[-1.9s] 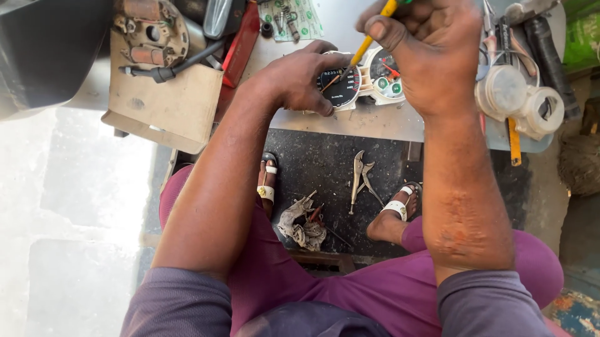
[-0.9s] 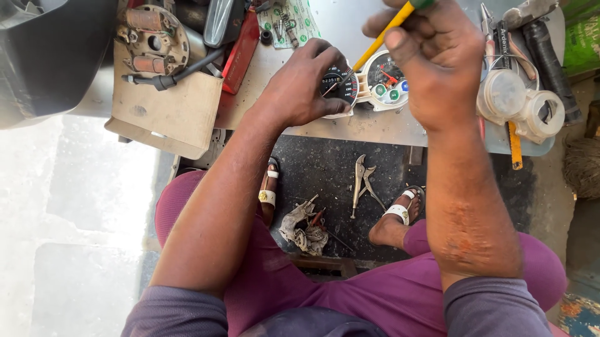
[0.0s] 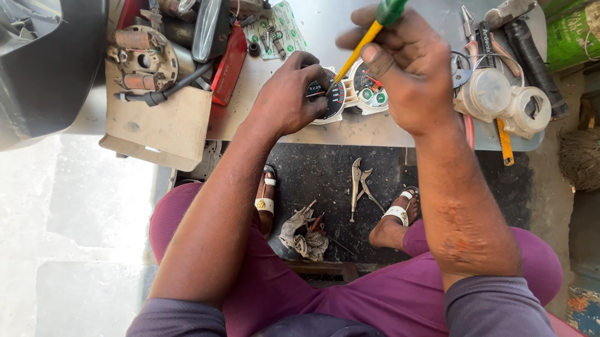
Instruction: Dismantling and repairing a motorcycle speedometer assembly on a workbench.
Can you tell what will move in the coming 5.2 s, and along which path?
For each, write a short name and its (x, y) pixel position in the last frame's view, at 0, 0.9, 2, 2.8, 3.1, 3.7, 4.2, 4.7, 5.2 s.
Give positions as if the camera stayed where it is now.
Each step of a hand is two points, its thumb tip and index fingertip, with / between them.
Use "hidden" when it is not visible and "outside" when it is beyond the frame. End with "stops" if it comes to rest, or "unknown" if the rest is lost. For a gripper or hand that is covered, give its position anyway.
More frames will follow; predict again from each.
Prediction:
screwdriver with green handle and yellow shaft: (380, 24) (460, 44) (465, 55) (440, 44) (420, 40) (404, 40) (376, 21) (380, 30) (379, 32)
left hand: (323, 106)/(323, 87) (332, 104)/(326, 84) (333, 95)/(324, 73) (310, 134)/(321, 74) (309, 134)/(325, 79) (308, 136)/(324, 79) (309, 135)/(322, 74) (309, 135)/(323, 79) (309, 136)/(320, 74)
right hand: (356, 46)/(358, 20) (411, 63)/(418, 48) (419, 70)/(422, 54) (390, 60)/(398, 43) (373, 59)/(382, 46) (360, 59)/(369, 50) (352, 50)/(355, 16) (354, 53)/(363, 29) (348, 63)/(357, 39)

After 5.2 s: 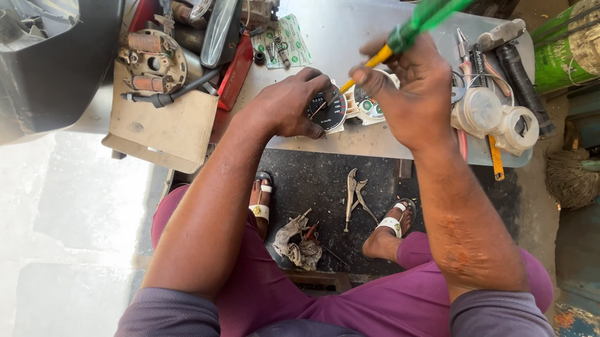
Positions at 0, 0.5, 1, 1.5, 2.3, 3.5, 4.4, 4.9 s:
screwdriver with green handle and yellow shaft: (391, 49) (417, 39) (472, 75) (527, 107) (543, 139) (530, 145) (522, 144) (522, 145)
left hand: (316, 144)/(328, 85) (328, 135)/(332, 96) (326, 105)/(322, 93) (326, 106)/(323, 92) (327, 92)/(321, 87) (333, 106)/(333, 85) (331, 100)/(325, 85) (332, 99)/(324, 87)
right hand: (360, 76)/(370, 54) (389, 56)/(400, 43) (439, 89)/(451, 78) (491, 116)/(505, 103) (511, 148)/(530, 128) (506, 155)/(517, 137) (500, 154)/(510, 136) (498, 152)/(511, 134)

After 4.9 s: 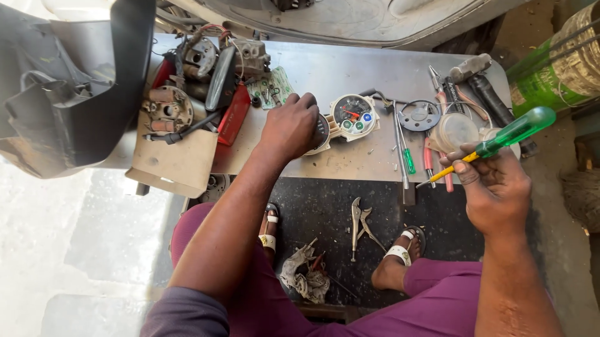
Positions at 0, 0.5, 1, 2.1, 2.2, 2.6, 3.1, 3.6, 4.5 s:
screwdriver with green handle and yellow shaft: (478, 154) (480, 156) (478, 157) (502, 141) (484, 128) (385, 105) (359, 89) (350, 88) (340, 93)
left hand: (317, 131)/(309, 121) (317, 131)/(312, 119) (316, 134)/(309, 122) (307, 136)/(303, 98) (311, 158)/(302, 105) (308, 174)/(305, 106) stops
right hand: (459, 162)/(467, 146) (460, 164)/(468, 149) (459, 165)/(467, 152) (465, 146)/(539, 126) (445, 135)/(524, 114) (374, 109)/(435, 91) (354, 91)/(390, 73) (350, 87)/(383, 69) (392, 22)/(382, 43)

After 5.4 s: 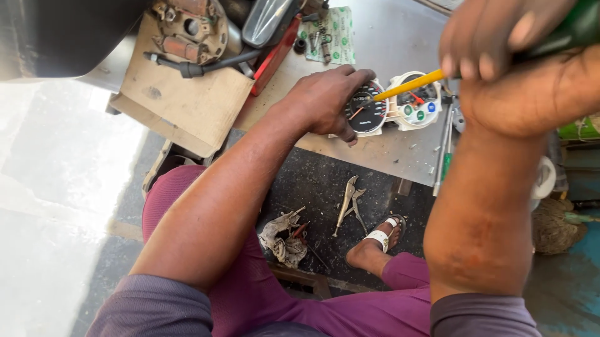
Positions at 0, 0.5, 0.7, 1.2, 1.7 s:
screwdriver with green handle and yellow shaft: (442, 74) (463, 68) (469, 66) (469, 73) (485, 69)

